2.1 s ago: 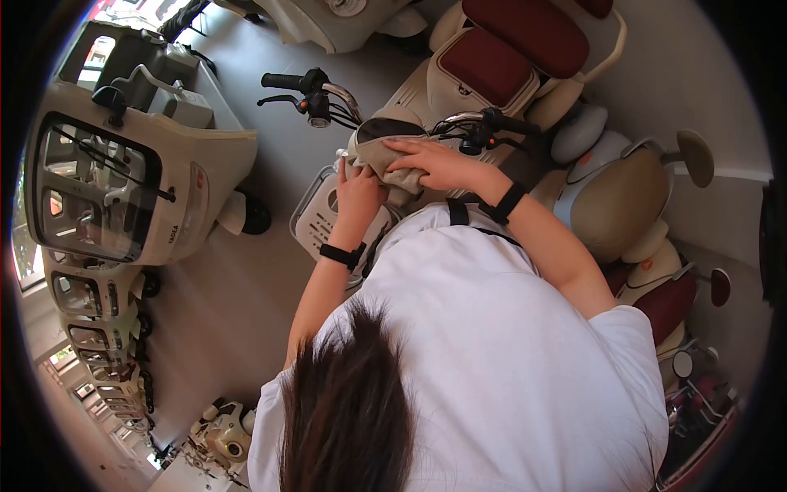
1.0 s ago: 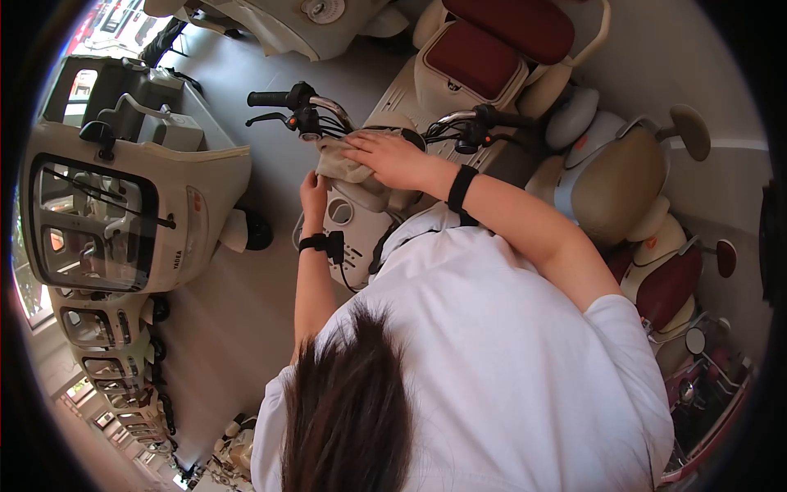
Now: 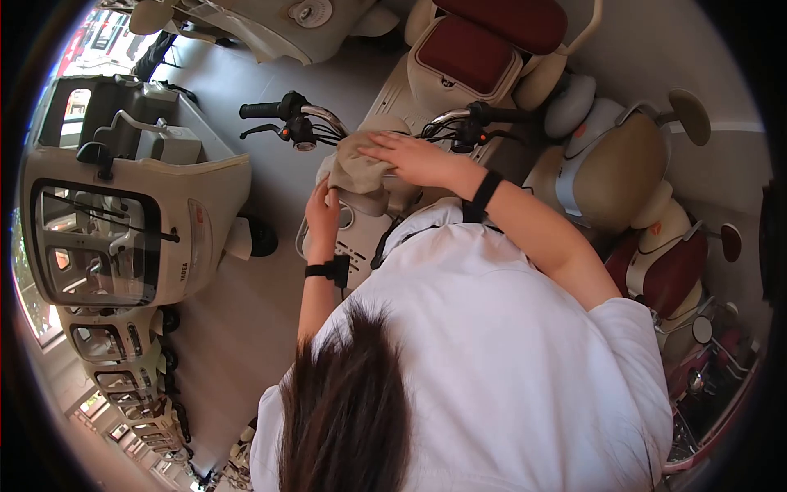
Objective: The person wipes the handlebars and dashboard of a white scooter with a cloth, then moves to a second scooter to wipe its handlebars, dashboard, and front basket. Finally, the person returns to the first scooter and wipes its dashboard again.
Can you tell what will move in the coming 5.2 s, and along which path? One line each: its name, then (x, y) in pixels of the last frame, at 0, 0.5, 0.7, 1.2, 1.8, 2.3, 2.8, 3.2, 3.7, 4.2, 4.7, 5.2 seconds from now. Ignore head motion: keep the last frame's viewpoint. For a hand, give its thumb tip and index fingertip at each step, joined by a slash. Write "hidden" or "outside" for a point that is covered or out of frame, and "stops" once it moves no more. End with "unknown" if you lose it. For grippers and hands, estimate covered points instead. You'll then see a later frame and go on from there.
beige cleaning cloth: (358, 165) (380, 178) (380, 182) (366, 185) (358, 177) (334, 176) (332, 176) (343, 176) (355, 158) (362, 185) (376, 184) (374, 175)
left hand: (332, 188)/(329, 177) (384, 221)/(383, 207) (389, 229)/(390, 212) (383, 222)/(383, 208) (345, 178)/(343, 174) (322, 183)/(330, 183) (320, 193)/(322, 189) (324, 179)/(325, 177) (329, 178)/(329, 175) (369, 200)/(367, 179) (396, 211)/(397, 201) (358, 190)/(353, 179)
right hand: (393, 171)/(358, 152) (413, 184)/(379, 185) (403, 184)/(380, 189) (392, 187)/(368, 195) (382, 178)/(339, 172) (347, 176)/(333, 167) (361, 186)/(345, 180) (363, 184)/(341, 177) (381, 158)/(364, 131) (389, 184)/(352, 165) (390, 178)/(345, 164) (410, 181)/(368, 150)

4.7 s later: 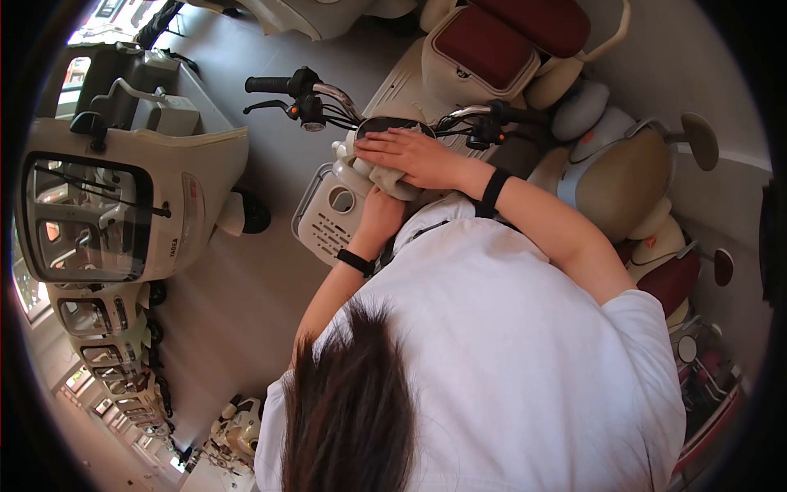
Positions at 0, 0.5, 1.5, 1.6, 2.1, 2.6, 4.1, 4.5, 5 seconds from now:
beige cleaning cloth: (389, 175) (386, 164) (372, 163) (369, 157) (362, 162) (386, 170) (342, 155) (354, 160) (345, 160)
left hand: (403, 202)/(405, 192) (367, 178)/(361, 166) (356, 168)/(351, 158) (357, 167)/(351, 150) (347, 170)/(345, 162) (408, 195)/(404, 187) (327, 156)/(334, 159) (338, 154)/(339, 156) (327, 169)/(336, 169)
right hand: (403, 169)/(358, 150) (422, 174)/(384, 138) (393, 181)/(358, 137) (388, 177)/(354, 133) (384, 174)/(352, 143) (414, 172)/(371, 168) (370, 174)/(347, 156) (375, 171)/(345, 156) (362, 170)/(339, 150)

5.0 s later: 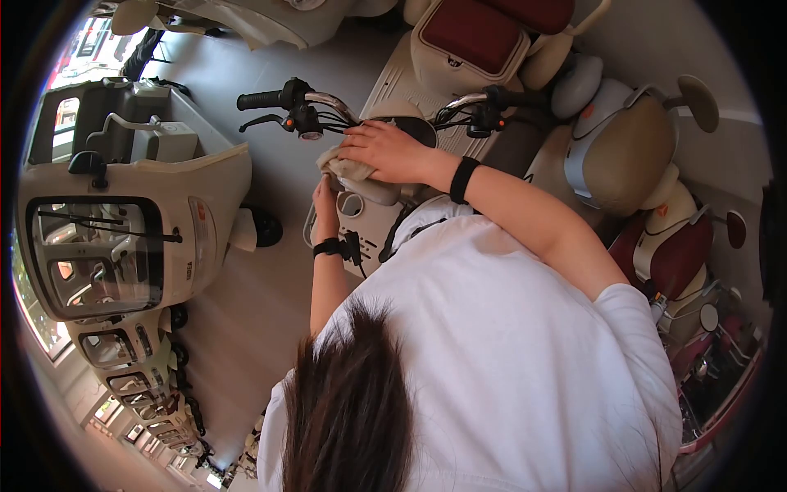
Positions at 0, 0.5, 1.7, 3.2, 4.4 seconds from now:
beige cleaning cloth: (347, 165) (376, 157) (361, 170) (327, 179) (364, 136)
left hand: (331, 175)/(340, 175) (366, 191)/(359, 176) (358, 179)/(350, 164) (332, 183)/(338, 179) (361, 142)/(366, 130)
right hand: (365, 174)/(339, 157) (403, 172)/(370, 138) (378, 173)/(347, 170) (351, 193)/(333, 179) (369, 163)/(357, 121)

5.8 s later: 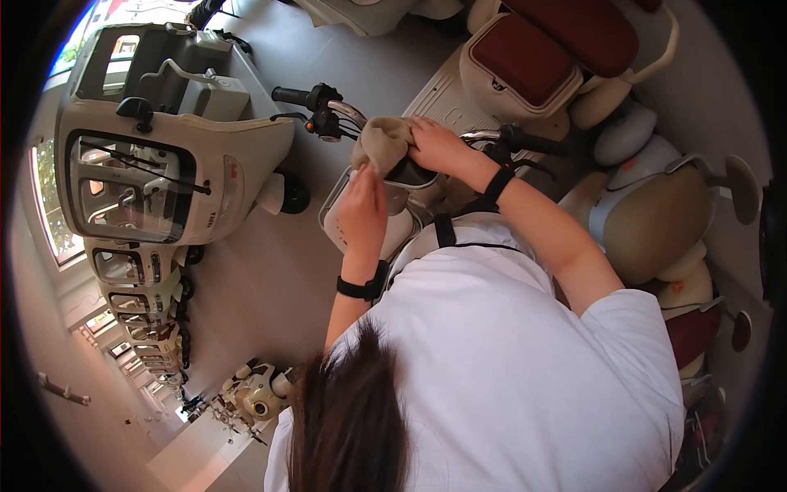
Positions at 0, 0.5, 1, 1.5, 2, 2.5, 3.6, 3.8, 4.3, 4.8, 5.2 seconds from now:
beige cleaning cloth: (382, 143) (385, 131) (393, 123) (411, 112) (422, 105) (404, 116) (391, 142) (397, 155) (367, 148) (372, 167) (374, 155)
left hand: (378, 182)/(372, 172) (396, 167)/(390, 153) (407, 165)/(401, 145) (404, 139)/(395, 140) (411, 131)/(404, 132) (410, 148)/(401, 151) (391, 185)/(388, 173) (407, 199)/(406, 182) (361, 183)/(357, 168) (363, 197)/(361, 182) (372, 161)/(374, 145)
right hand: (414, 150)/(410, 127) (403, 140)/(405, 115) (407, 136)/(410, 115) (422, 153)/(426, 137) (419, 131)/(423, 118) (415, 139)/(417, 123) (418, 153)/(416, 131) (423, 163)/(419, 138) (390, 191)/(380, 154) (390, 197)/(375, 155) (377, 185)/(366, 146)

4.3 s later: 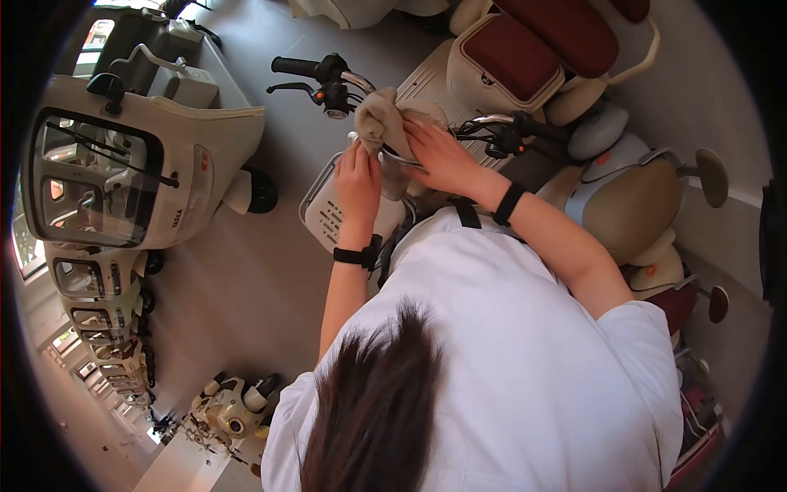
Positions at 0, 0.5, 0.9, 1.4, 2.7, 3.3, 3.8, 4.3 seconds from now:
beige cleaning cloth: (384, 123) (387, 144) (384, 133) (397, 142) (411, 162) (396, 137) (403, 119) (415, 98)
left hand: (374, 161)/(369, 144) (369, 178)/(368, 163) (376, 142)/(378, 126) (381, 157)/(385, 143) (427, 176)/(432, 158) (415, 174)/(409, 167) (398, 159)/(393, 139) (423, 135)/(422, 117)
right hand: (407, 169)/(400, 129) (412, 174)/(399, 128) (392, 163)/(386, 120) (417, 163)/(403, 136) (435, 164)/(407, 154) (427, 130)/(407, 111) (432, 131)/(426, 106) (429, 118)/(426, 118)

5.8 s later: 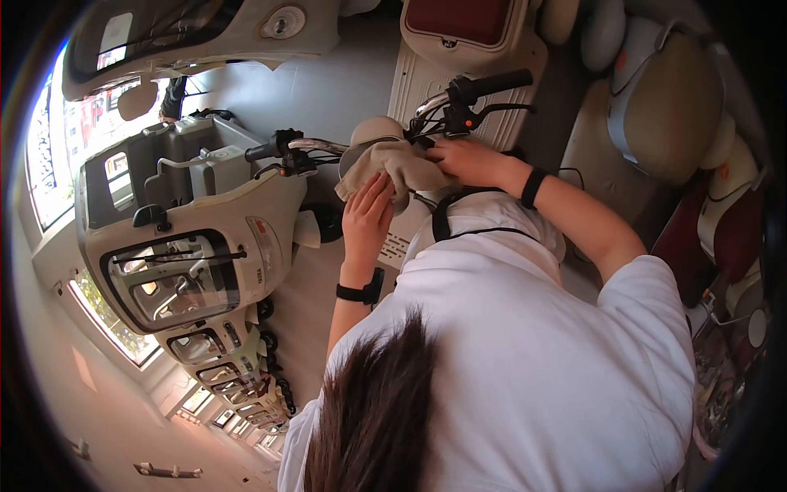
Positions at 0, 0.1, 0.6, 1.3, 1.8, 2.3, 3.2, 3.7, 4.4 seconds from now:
beige cleaning cloth: (391, 169) (395, 168) (406, 161) (429, 159) (433, 157) (430, 160) (348, 195) (346, 214) (354, 214)
left hand: (387, 202)/(390, 182) (389, 202)/(394, 182) (405, 197)/(413, 176) (413, 198)/(420, 179) (425, 183)/(437, 169) (418, 198)/(427, 187) (338, 215)/(339, 193) (350, 246)/(349, 229) (345, 218)/(341, 204)
right hand: (451, 169)/(433, 169) (449, 161)/(427, 156) (433, 161)/(423, 150) (444, 170)/(435, 161) (442, 164)/(435, 158) (447, 172)/(438, 155) (401, 201)/(391, 187) (364, 213)/(344, 201) (371, 218)/(366, 198)

